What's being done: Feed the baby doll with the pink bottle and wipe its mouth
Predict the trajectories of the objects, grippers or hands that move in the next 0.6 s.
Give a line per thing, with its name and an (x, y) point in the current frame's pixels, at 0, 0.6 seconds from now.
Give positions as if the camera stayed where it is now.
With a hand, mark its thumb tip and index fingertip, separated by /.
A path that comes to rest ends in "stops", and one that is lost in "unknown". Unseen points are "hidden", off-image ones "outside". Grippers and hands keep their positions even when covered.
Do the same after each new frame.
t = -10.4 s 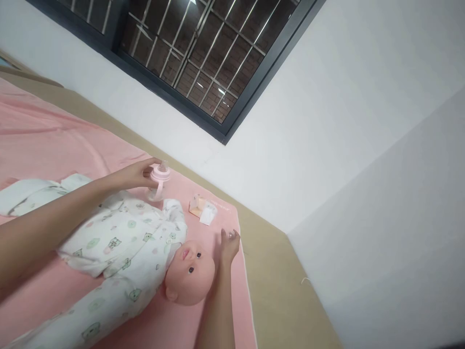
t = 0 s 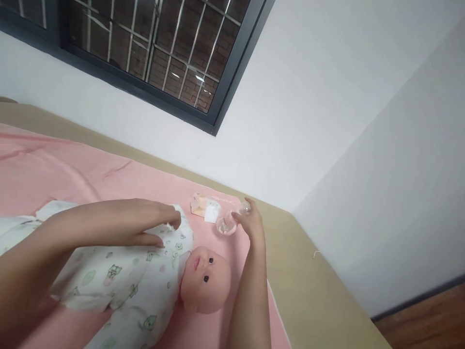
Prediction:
pink baby bottle: (229, 222) (190, 204)
clear bottle cap: (245, 208) (207, 200)
left hand: (162, 240)/(170, 231) (191, 220)/(195, 187)
right hand: (235, 214)/(245, 199) (189, 210)/(203, 180)

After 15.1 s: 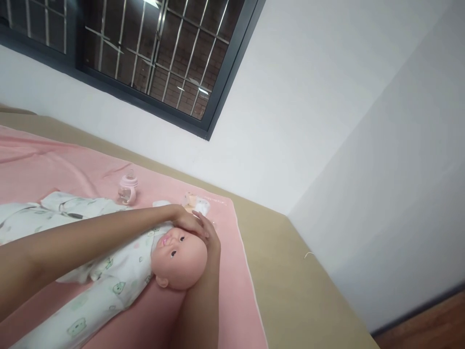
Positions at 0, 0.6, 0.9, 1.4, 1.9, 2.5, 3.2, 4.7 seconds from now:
white folded tissue: (201, 207) (201, 207) (201, 207) (201, 207) (197, 206) (180, 212) (166, 239) (176, 235)
left hand: (210, 239)/(201, 252) (207, 234)/(202, 238) (190, 213)/(190, 217) (184, 212)/(185, 216) (184, 207)/(189, 200) (181, 219)/(188, 212) (161, 243)/(166, 242) (170, 233)/(173, 234)

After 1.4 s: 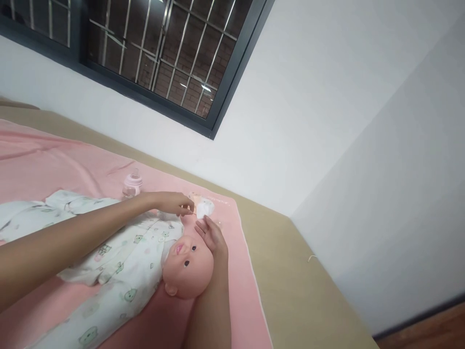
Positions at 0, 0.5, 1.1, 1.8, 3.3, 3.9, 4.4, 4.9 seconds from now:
white folded tissue: (204, 208) (202, 207) (185, 214) (171, 242) (181, 237) (180, 244) (183, 241) (175, 245)
left hand: (190, 214)/(190, 217) (189, 209)/(195, 201) (188, 222)/(195, 214) (168, 247)/(173, 245) (176, 236)/(179, 237) (176, 244)/(177, 249) (178, 240)/(184, 244) (169, 248)/(171, 251)
right hand: (205, 218)/(205, 218) (211, 217)/(204, 216) (220, 220)/(201, 213) (203, 222)/(199, 217) stops

